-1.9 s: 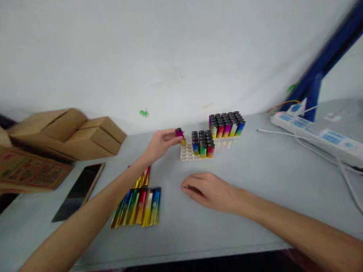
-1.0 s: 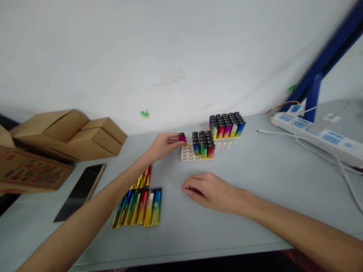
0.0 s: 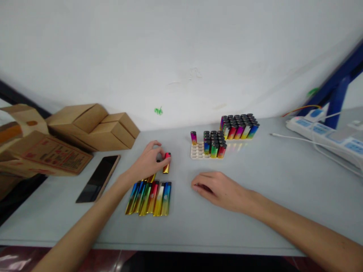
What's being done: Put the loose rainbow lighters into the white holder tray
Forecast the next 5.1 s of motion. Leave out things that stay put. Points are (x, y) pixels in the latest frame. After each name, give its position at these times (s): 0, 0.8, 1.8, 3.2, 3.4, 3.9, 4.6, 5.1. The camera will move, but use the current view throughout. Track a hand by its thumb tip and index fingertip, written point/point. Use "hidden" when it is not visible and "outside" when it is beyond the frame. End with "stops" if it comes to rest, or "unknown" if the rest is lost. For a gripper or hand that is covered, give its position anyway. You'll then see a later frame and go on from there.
red and gold lighter: (167, 162) (190, 152) (190, 162) (182, 155) (183, 158) (183, 158) (196, 153) (205, 153)
left hand: (172, 159)/(165, 161) (198, 151)/(191, 164) (197, 162)/(190, 173) (193, 152)/(183, 164) (192, 155)/(182, 167) (194, 155)/(184, 166) (203, 156)/(201, 150) (209, 156)/(206, 150)
right hand: (195, 188)/(194, 193) (196, 189)/(193, 192) (195, 192)/(192, 194) (214, 164)/(216, 141) stops

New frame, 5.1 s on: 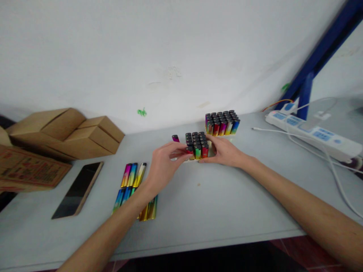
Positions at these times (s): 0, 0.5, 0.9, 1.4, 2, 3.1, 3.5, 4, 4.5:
silver and gold lighter: (140, 174) (140, 174) (140, 174) (142, 173) (159, 146) (159, 160) (159, 161) (165, 148) (177, 137)
left hand: (193, 154)/(190, 150) (193, 156)/(191, 153) (186, 158)/(184, 151) (149, 165)/(142, 169) (164, 141)/(163, 142) (168, 157)/(159, 172) (166, 158)/(159, 171) (170, 147)/(169, 148) (180, 138)/(179, 135)

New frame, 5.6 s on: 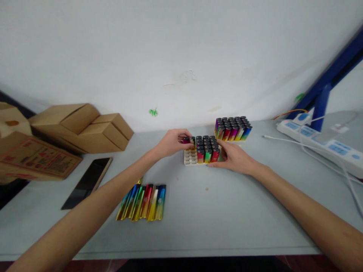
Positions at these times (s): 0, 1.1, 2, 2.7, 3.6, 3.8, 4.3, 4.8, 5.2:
blue and gold lighter: (161, 202) (171, 195) (189, 157) (176, 161) (176, 160) (176, 159) (184, 141) (192, 144) (193, 144)
left hand: (195, 147)/(192, 142) (177, 196)/(175, 183) (193, 158)/(192, 159) (188, 155)/(176, 170) (185, 156)/(178, 169) (187, 154)/(178, 168) (185, 141)/(183, 136) (193, 143)/(191, 140) (194, 145)/(190, 143)

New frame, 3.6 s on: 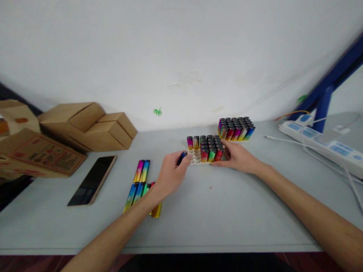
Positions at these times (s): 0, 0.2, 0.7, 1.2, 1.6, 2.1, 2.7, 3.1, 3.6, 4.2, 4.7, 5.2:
blue and gold lighter: (181, 158) (182, 157) (190, 140) (196, 143) (197, 143) (197, 142) (201, 143) stops
silver and gold lighter: (157, 210) (157, 210) (157, 210) (157, 210) (157, 210) (157, 210) (157, 210) (162, 198) (191, 191) (192, 183) (203, 173) (187, 151)
red and gold lighter: (152, 185) (152, 185) (152, 185) (152, 185) (152, 185) (152, 185) (152, 185) (157, 192) (184, 184) hidden hidden (184, 187)
bunch of rainbow lighters: (138, 184) (138, 184) (138, 184) (138, 184) (138, 184) (138, 184) (138, 184) (143, 187) (171, 178) (172, 188) stops
left hand: (190, 154)/(183, 167) (192, 153)/(183, 166) (190, 140)/(188, 134) (197, 142)/(195, 139) (198, 144)/(195, 142) (197, 147)/(196, 135) (149, 179)/(150, 174) (166, 187)/(162, 166) (192, 179)/(184, 158) (194, 181)/(187, 183) (203, 172)/(198, 181) (192, 150)/(186, 161)

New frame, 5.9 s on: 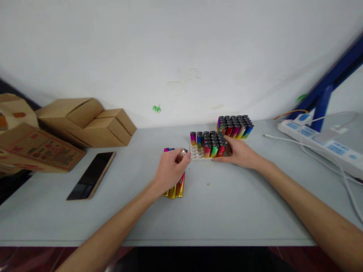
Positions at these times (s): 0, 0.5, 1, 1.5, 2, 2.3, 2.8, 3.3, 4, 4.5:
silver and gold lighter: (181, 155) (182, 147) (199, 141) (199, 143) stops
red and gold lighter: (180, 186) (180, 186) (180, 186) (180, 186) (180, 186) (180, 186) (186, 179) (191, 156) (179, 161) (183, 153)
left hand: (189, 153)/(179, 165) (188, 145)/(184, 154) (200, 141)/(199, 135) (201, 144)/(201, 141) (203, 145)/(195, 146) (188, 155)/(183, 157) (193, 175)/(180, 172) (195, 157)/(195, 158) (187, 159)/(179, 171) (187, 151)/(187, 151)

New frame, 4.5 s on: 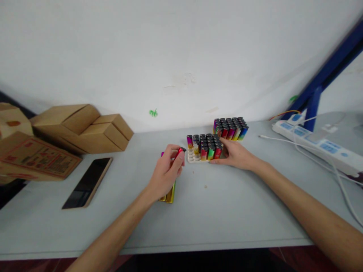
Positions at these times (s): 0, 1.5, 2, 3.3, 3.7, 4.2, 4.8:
red and gold lighter: (179, 157) (196, 150) (196, 152) (196, 152) (196, 152) (196, 152) hidden
green and gold lighter: (171, 193) (171, 193) (171, 193) (172, 163) (171, 163) (184, 151) (200, 152)
left hand: (184, 154)/(184, 155) (199, 154)/(195, 149) (178, 188)/(172, 175) (182, 159)/(170, 171) (179, 160)/(170, 172) (188, 154)/(187, 149) (200, 154)/(196, 148)

